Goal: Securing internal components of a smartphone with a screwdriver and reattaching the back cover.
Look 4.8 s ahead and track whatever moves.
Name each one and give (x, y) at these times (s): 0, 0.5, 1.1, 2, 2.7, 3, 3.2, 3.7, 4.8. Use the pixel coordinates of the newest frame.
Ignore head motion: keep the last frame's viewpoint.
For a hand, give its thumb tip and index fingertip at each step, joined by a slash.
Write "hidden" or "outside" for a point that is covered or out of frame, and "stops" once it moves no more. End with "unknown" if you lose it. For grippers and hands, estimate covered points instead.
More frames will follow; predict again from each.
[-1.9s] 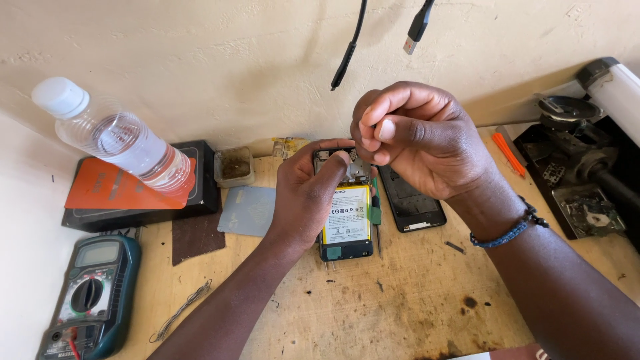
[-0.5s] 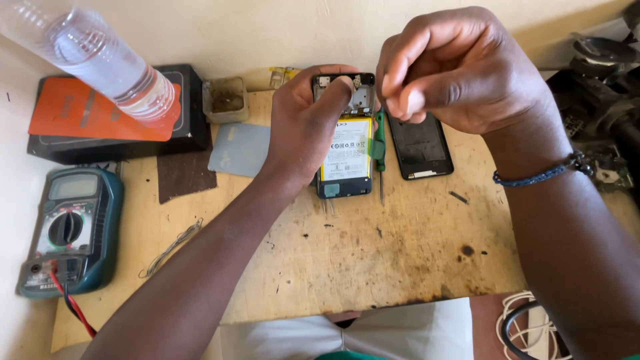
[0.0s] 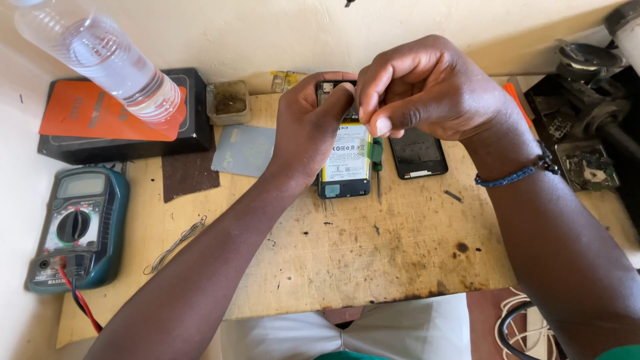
opened smartphone with yellow-edged battery: (345, 142) (324, 112) (337, 123) (339, 119) (343, 123) (344, 125) (345, 127) (347, 130) (353, 136)
small black and silver bracket: hidden (410, 101) (410, 101) hidden hidden hidden (414, 83) (367, 68) (353, 83)
left hand: (350, 89)/(363, 96) (322, 59)/(337, 51) (336, 69)/(358, 64) (342, 68)/(343, 69) (350, 76)/(349, 66) (355, 77)/(353, 67) (355, 80)/(354, 69) (361, 83)/(357, 74) (371, 89)/(374, 81)
right hand: (372, 129)/(363, 112) (373, 77)/(373, 77) (380, 72)/(376, 75) (400, 128)/(411, 96) (399, 132)/(425, 110) (446, 90)/(438, 105) (443, 65)/(421, 81) (384, 74)/(382, 60) (366, 76)/(363, 76)

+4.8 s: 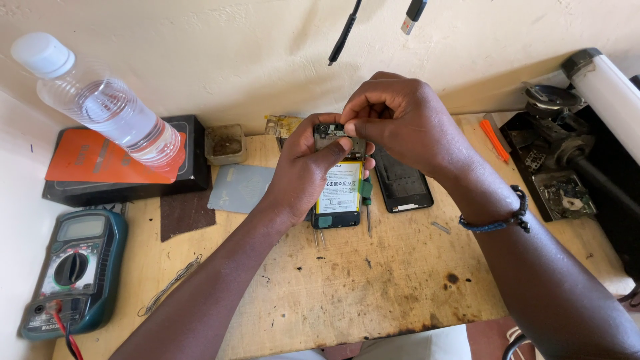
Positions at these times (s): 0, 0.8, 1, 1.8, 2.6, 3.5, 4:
opened smartphone with yellow-edged battery: (338, 177) (337, 180) (335, 179) (338, 177) (333, 172) (337, 165) (343, 164)
left hand: (352, 136)/(355, 129) (351, 138)/(350, 137) (330, 132)/(348, 139) (340, 129)/(357, 125) (334, 121)/(340, 125) (347, 121)/(362, 90) (361, 130)/(373, 118)
right hand: (347, 125)/(344, 125) (333, 127)/(342, 129) (330, 124)/(339, 123) (348, 133)/(350, 123) (345, 124)/(349, 118) (371, 108)/(367, 109) (423, 124)/(414, 141)

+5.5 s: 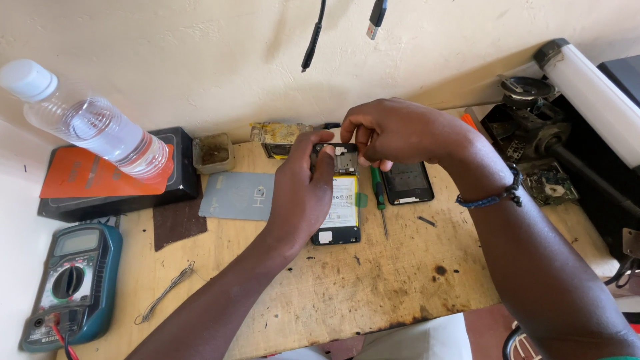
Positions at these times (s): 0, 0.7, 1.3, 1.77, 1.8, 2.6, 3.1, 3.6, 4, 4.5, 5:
opened smartphone with yellow-edged battery: (338, 194) (347, 210) (339, 210) stops
left hand: (324, 153)/(332, 138) (338, 170)/(334, 161) (324, 176)/(325, 173) (333, 168)/(327, 170) (335, 166)/(327, 168) (308, 124)/(311, 163) (278, 115)/(283, 166) (282, 113)/(291, 167) (245, 101)/(259, 155) (285, 120)/(292, 164) (327, 174)/(324, 168)
right hand: (362, 157)/(350, 153) (351, 163)/(350, 168) (344, 161)/(343, 164) (342, 155)/(342, 164) (341, 154)/(342, 164) (324, 123)/(320, 139) (309, 105)/(324, 137) (306, 108)/(307, 139) (326, 94)/(329, 130) (341, 88)/(346, 126) (356, 103)/(368, 123)

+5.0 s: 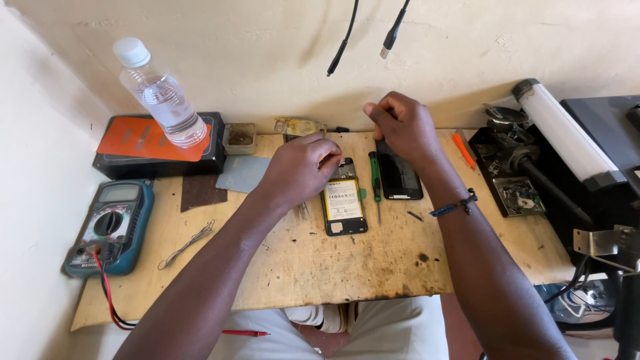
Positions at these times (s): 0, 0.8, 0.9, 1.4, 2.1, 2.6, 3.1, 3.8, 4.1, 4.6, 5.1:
black phone back cover: (398, 169) (398, 169) (398, 169) (398, 169) (398, 169) (395, 160) (396, 156) (387, 139) (394, 138) (379, 184) (369, 195)
green and black screwdriver: (376, 186) (376, 185) (379, 186) (437, 174) (440, 181) stops
left hand: (338, 158)/(337, 154) (358, 179)/(352, 160) (353, 176)/(351, 160) (363, 182)/(353, 160) (358, 176)/(342, 164) (352, 173)/(343, 162) (352, 174)/(343, 163) (329, 176)/(337, 163) (319, 170)/(328, 163) (324, 173)/(325, 164) (313, 163)/(323, 161)
right hand: (367, 105)/(375, 123) (361, 155)/(368, 156) (365, 159)/(376, 157) (412, 147)/(421, 145) (408, 153)/(420, 151) (394, 143)/(406, 145) (389, 140)/(397, 131) (387, 135)/(390, 127) (397, 128)/(400, 118) (356, 163)/(361, 146) (338, 180)/(360, 158)

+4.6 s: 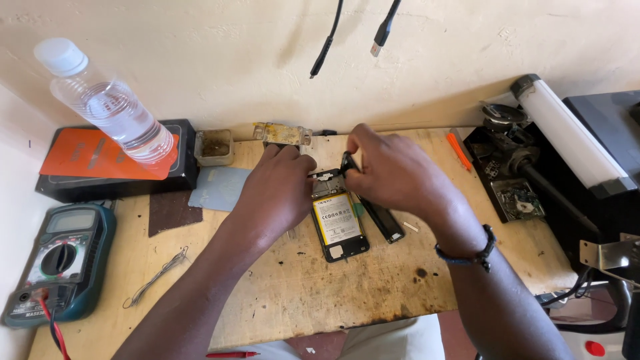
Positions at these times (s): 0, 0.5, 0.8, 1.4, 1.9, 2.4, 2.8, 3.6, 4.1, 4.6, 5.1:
opened smartphone with yellow-edged battery: (337, 215) (331, 216) (335, 216) (342, 219) (330, 231) (332, 241) stops
black phone back cover: (375, 205) (356, 213) (366, 214) (378, 216) (391, 181) (380, 183) stops
green and black screwdriver: (441, 193) (441, 193) (441, 193) (441, 193) (441, 193) (438, 190) (385, 120) (363, 134) (370, 132) stops
small black and silver bracket: (325, 177) (326, 179) (327, 180) (329, 182) (326, 190) (327, 198) (325, 199) hidden hidden hidden hidden
left hand: (311, 184)/(311, 173) (298, 174)/(309, 170) (308, 180)/(314, 176) (313, 185)/(315, 185) (312, 191)/(312, 187) (313, 200)/(313, 200) (293, 184)/(310, 196) (325, 189)/(329, 187) (333, 183)/(328, 168) (334, 169)/(335, 165) (340, 178)/(328, 167)
right hand: (346, 177)/(352, 156) (327, 194)/(350, 166) (343, 203)/(353, 166) (338, 209)/(355, 176) (392, 161)/(393, 141) (422, 164)/(424, 152) (405, 94)/(404, 97) (371, 118)/(376, 101) (384, 115)/(385, 103) (382, 116)/(385, 103) (380, 119)/(381, 108)

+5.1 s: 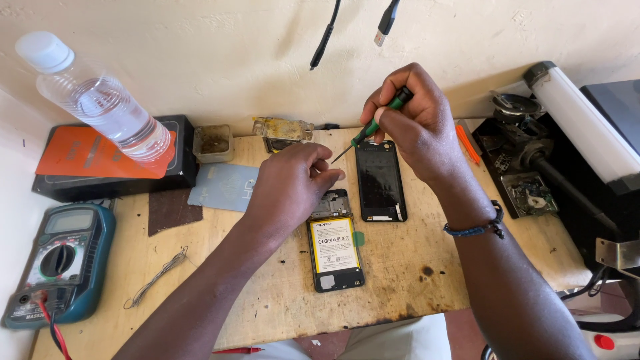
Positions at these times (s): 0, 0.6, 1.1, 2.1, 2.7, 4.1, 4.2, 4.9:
green and black screwdriver: (370, 128) (376, 146) (366, 153) (358, 169) (359, 158) (360, 132) (360, 133) (383, 108)
left hand: (342, 175)/(329, 164) (335, 200)/(334, 196) (334, 201)/(333, 204) (332, 210)/(330, 217) (318, 217)/(328, 210) (318, 166)/(317, 157) (322, 160)/(323, 155) (316, 139)/(322, 125)
right hand: (383, 113)/(384, 102) (369, 138)/(363, 132) (360, 151)/(351, 152) (347, 153)/(363, 162) (341, 169)/(352, 131) (359, 134)/(363, 122) (358, 136)/(363, 124) (379, 109)/(405, 99)

